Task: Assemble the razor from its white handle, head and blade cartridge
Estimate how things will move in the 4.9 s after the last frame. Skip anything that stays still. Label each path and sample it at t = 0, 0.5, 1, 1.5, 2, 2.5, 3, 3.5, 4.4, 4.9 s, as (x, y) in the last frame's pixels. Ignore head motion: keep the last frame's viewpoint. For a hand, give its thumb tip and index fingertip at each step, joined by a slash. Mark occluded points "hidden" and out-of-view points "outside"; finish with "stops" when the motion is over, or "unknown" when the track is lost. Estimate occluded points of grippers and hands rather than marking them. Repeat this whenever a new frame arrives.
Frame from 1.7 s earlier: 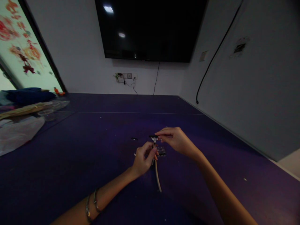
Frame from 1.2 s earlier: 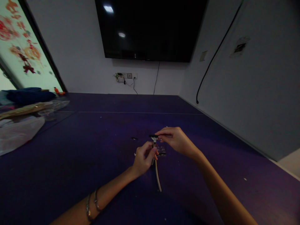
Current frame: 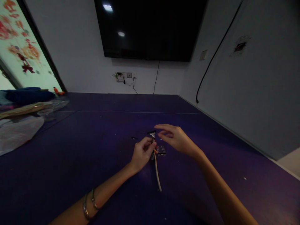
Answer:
black and silver razor: (153, 145) (145, 140) (144, 141) (144, 161) (142, 164) (146, 164) stops
small black blade cartridge: (134, 138) (134, 138) (134, 138) (134, 138) (134, 138) (134, 138) (135, 139) (133, 137) (155, 146) (156, 145)
left hand: (157, 143)/(156, 145) (150, 134)/(146, 136) (151, 135)/(148, 137) (134, 128)/(133, 134) (133, 131)/(132, 135) (131, 138)/(133, 136) (133, 138)/(133, 140) (132, 136)/(132, 138) (153, 143)/(155, 147) (154, 145)/(156, 144)
right hand: (161, 135)/(154, 129) (148, 144)/(150, 149) (146, 146)/(148, 150) (147, 160)/(151, 166) (146, 164)/(149, 168) (159, 149)/(164, 156) (166, 143)/(170, 150) (164, 143)/(168, 150) (158, 149)/(155, 147) (159, 146)/(157, 145)

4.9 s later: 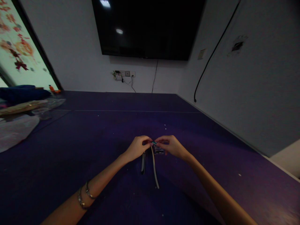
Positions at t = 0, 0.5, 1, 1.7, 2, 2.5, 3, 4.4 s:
small black blade cartridge: (154, 143) (154, 144) (156, 144) (161, 142) (161, 145) stops
left hand: (152, 144)/(154, 143) (153, 143)/(153, 146) (152, 146)/(153, 145) (156, 151)/(157, 142) (159, 154)/(159, 142) (158, 153)/(159, 144) stops
right hand: (157, 145)/(154, 144) (157, 143)/(155, 144) (158, 145)/(156, 144) (165, 144)/(161, 143) (164, 147)/(161, 146) stops

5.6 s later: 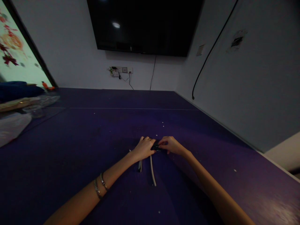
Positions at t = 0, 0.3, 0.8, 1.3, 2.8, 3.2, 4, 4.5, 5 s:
small black blade cartridge: (157, 144) (157, 144) hidden hidden (156, 137) (159, 140) (158, 145) (157, 145) hidden
left hand: (156, 151)/(157, 144) (156, 151)/(157, 144) (156, 151)/(156, 144) (156, 151)/(156, 145) (154, 137)/(152, 143) (156, 144)/(155, 137) (156, 151)/(157, 143) stops
right hand: (159, 147)/(158, 146) (160, 146)/(158, 145) (159, 146)/(157, 147) (159, 147)/(157, 148) (161, 139)/(157, 137) (163, 141)/(161, 141) (161, 146)/(159, 146) stops

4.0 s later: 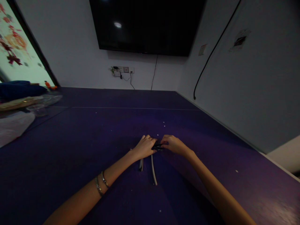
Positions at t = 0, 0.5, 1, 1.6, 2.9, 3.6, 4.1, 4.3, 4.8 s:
small black blade cartridge: (158, 144) (158, 145) hidden hidden hidden hidden hidden hidden (156, 137)
left hand: (157, 151)/(158, 143) (156, 150)/(157, 144) (156, 150)/(157, 143) (156, 150)/(157, 144) (140, 127)/(142, 124) (155, 148)/(156, 140) (156, 149)/(156, 145) (156, 150)/(157, 143) (155, 136)/(155, 141)
right hand: (162, 146)/(160, 146) (161, 146)/(159, 145) (161, 144)/(159, 146) (161, 147)/(157, 147) (158, 151)/(155, 143) (159, 146)/(157, 146) (159, 146)/(157, 147) (159, 145)/(157, 145) (160, 141)/(158, 140)

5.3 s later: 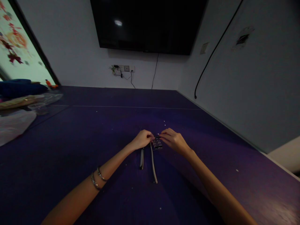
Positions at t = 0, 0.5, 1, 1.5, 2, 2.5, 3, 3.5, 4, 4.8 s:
black and silver razor: (142, 157) (142, 157) (142, 157) (142, 157) (142, 157) (141, 156) (142, 153) (162, 150) (206, 150) (216, 159)
long white handle: (153, 162) (153, 162) (153, 162) (153, 162) (153, 162) (153, 162) (153, 162) (153, 162) (153, 162) (166, 158)
small black blade cartridge: (158, 137) (159, 142) (158, 143) (158, 143) hidden hidden hidden hidden hidden hidden
left hand: (154, 138)/(155, 140) (157, 149)/(158, 139) (156, 148)/(158, 139) (156, 148)/(158, 140) (149, 137)/(147, 137) (146, 155)/(140, 158) (145, 152)/(141, 154) (163, 151)/(157, 153) (156, 159)/(150, 162) (165, 155)/(161, 158)
right hand: (162, 138)/(158, 137) (163, 142)/(160, 142) (161, 144)/(159, 144) (162, 143)/(159, 144) (165, 137)/(164, 138) (163, 136)/(162, 138) (158, 139)/(157, 139) (160, 142)/(161, 141) (202, 145)/(200, 147) (178, 145)/(176, 143)

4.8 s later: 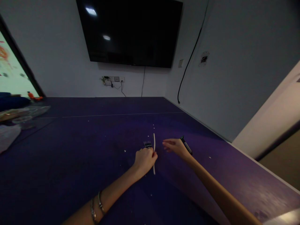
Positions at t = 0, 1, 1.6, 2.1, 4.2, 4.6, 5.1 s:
long white handle: (154, 154) hidden (196, 148) (196, 151) stops
clear blade cartridge case: (148, 144) (147, 144) (147, 144) (149, 144) (197, 144) stops
left hand: (154, 153)/(152, 156) (149, 148)/(147, 139) (146, 149)/(147, 139) (149, 150)/(149, 139) (141, 151)/(143, 143) (137, 150)/(139, 143) (122, 148)/(125, 143)

